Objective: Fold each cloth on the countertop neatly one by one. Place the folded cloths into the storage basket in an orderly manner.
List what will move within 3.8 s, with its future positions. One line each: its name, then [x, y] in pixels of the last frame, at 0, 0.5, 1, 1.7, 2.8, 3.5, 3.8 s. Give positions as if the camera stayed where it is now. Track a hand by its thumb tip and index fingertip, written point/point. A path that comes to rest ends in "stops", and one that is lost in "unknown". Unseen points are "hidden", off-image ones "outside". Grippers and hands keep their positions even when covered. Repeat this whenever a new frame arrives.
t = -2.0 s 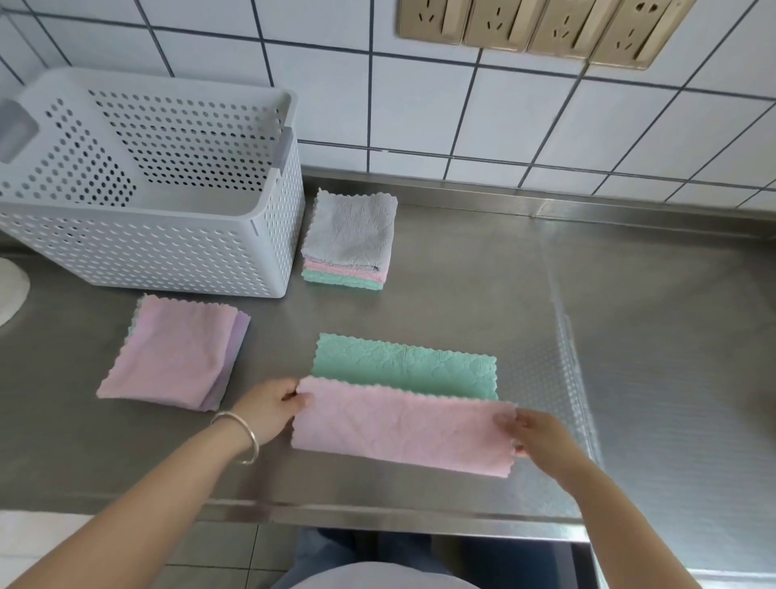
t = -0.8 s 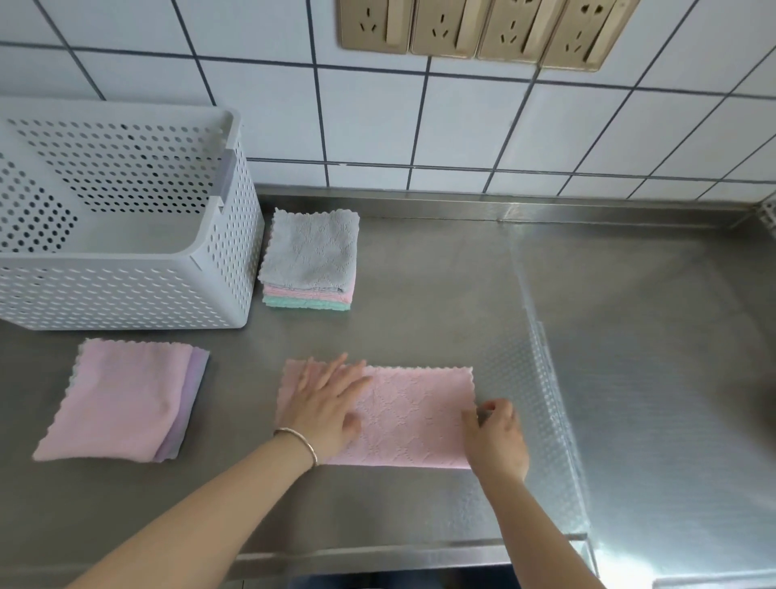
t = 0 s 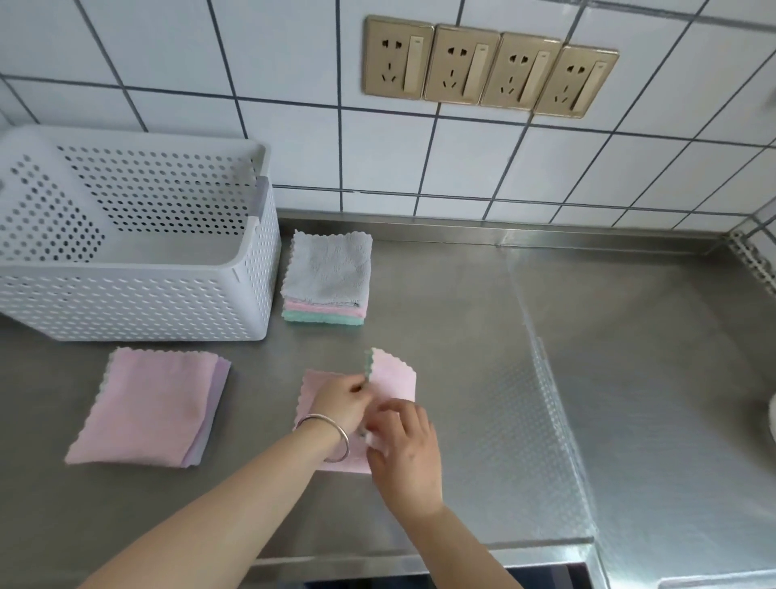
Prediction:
pink cloth with green reverse side: [370, 403] [345, 414] [343, 418] [347, 422] [138, 404] [159, 407] [50, 409]
left hand: [371, 388]/[366, 405] [299, 400]/[307, 389] [297, 406]/[293, 395] [315, 418]/[294, 422] [106, 383]/[89, 396] [130, 379]/[126, 401] [15, 358]/[36, 387]
right hand: [379, 444]/[374, 424] [370, 500]/[361, 418] [367, 496]/[357, 403] [372, 417]/[378, 425] [189, 391]/[191, 392] [189, 378]/[218, 399] [70, 362]/[93, 367]

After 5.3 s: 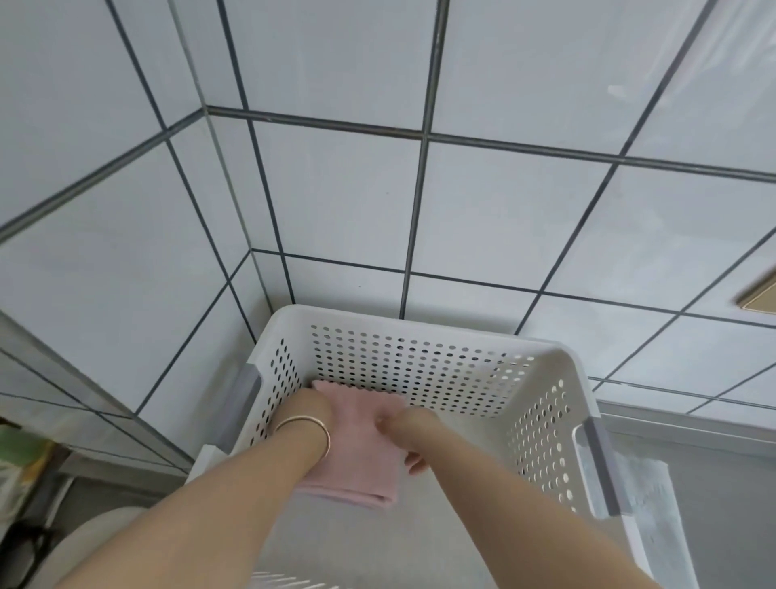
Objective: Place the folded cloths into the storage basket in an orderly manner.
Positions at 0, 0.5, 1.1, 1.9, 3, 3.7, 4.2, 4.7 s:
pink cloth with green reverse side: [356, 442] [355, 441] [348, 442] [332, 434] stops
stack of folded pink and purple cloths: hidden [346, 496] hidden hidden [360, 519] stops
stack of folded grey, pink and green cloths: [649, 516] [649, 516] [649, 516] [649, 516] [614, 518] [650, 374] [454, 427] [449, 450]
left hand: [310, 409]/[303, 409] [312, 388]/[302, 391] [331, 490]/[335, 400] outside [600, 491]/[551, 498] [608, 334]/[536, 329] [418, 418]/[421, 434] [416, 421]/[399, 424]
right hand: [382, 419]/[395, 438] [385, 416]/[396, 419] [335, 487]/[363, 413] [767, 435]/[754, 422] [652, 493]/[636, 518] [755, 350]/[662, 349] [476, 396]/[471, 418] [466, 434]/[483, 464]

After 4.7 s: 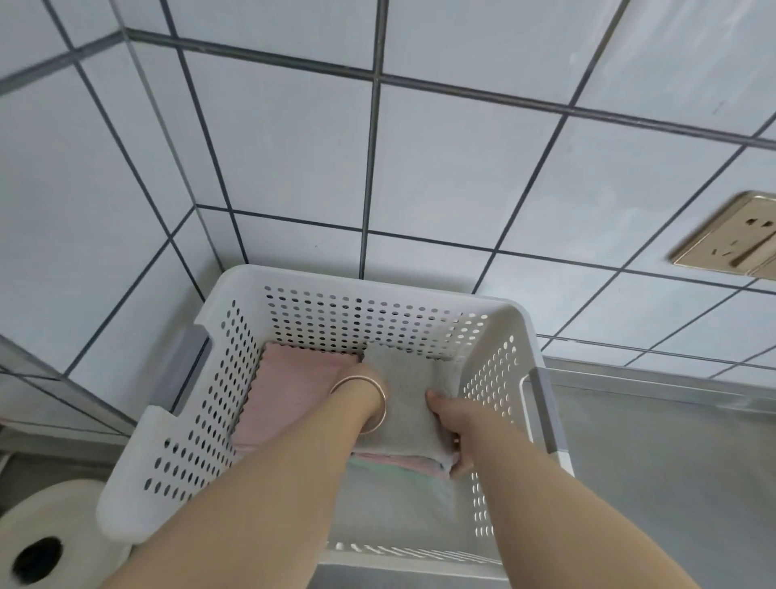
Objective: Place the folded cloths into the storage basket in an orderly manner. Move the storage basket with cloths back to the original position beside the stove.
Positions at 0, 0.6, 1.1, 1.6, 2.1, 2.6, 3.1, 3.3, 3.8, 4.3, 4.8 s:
white perforated storage basket: [352, 425] [352, 425] [352, 425] [352, 425] [352, 425] [366, 437] [423, 557] outside hidden hidden hidden
left hand: [377, 380]/[360, 384] [394, 400]/[387, 351] [385, 442]/[383, 374] [361, 468]/[369, 384] [356, 367]/[349, 343] [199, 360]/[198, 355] [233, 395]/[241, 401] [249, 427]/[259, 418] outside unknown
right hand: [425, 390]/[442, 418] [422, 381]/[425, 361] [416, 456]/[413, 376] [434, 417]/[443, 424] [447, 369]/[445, 368] [525, 388]/[517, 384] [667, 521]/[686, 546] outside unknown

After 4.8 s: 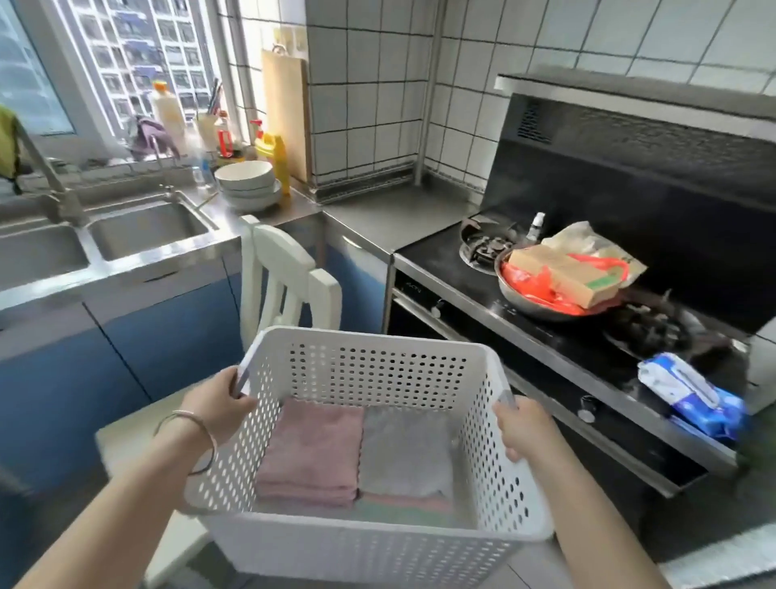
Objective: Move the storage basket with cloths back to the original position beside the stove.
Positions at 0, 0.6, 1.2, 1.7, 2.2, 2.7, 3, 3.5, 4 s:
white perforated storage basket: [370, 459] [481, 332] [420, 242] [399, 195] [391, 188] [398, 183] [402, 181] [410, 177] [413, 170]
left hand: [251, 395]/[249, 389] [411, 268]/[404, 266] [356, 206]/[355, 208] [344, 184]/[343, 183] [343, 177]/[342, 170] [355, 173]/[347, 171] [364, 173]/[356, 171] [373, 167]/[365, 167] [373, 162]/[363, 167]
right hand: [501, 404]/[494, 418] [596, 326]/[585, 334] [492, 228]/[491, 226] [442, 172]/[438, 173] [427, 163]/[424, 170] [434, 172]/[441, 160] [439, 170]/[446, 161] [445, 165]/[451, 157] [450, 148]/[454, 143]

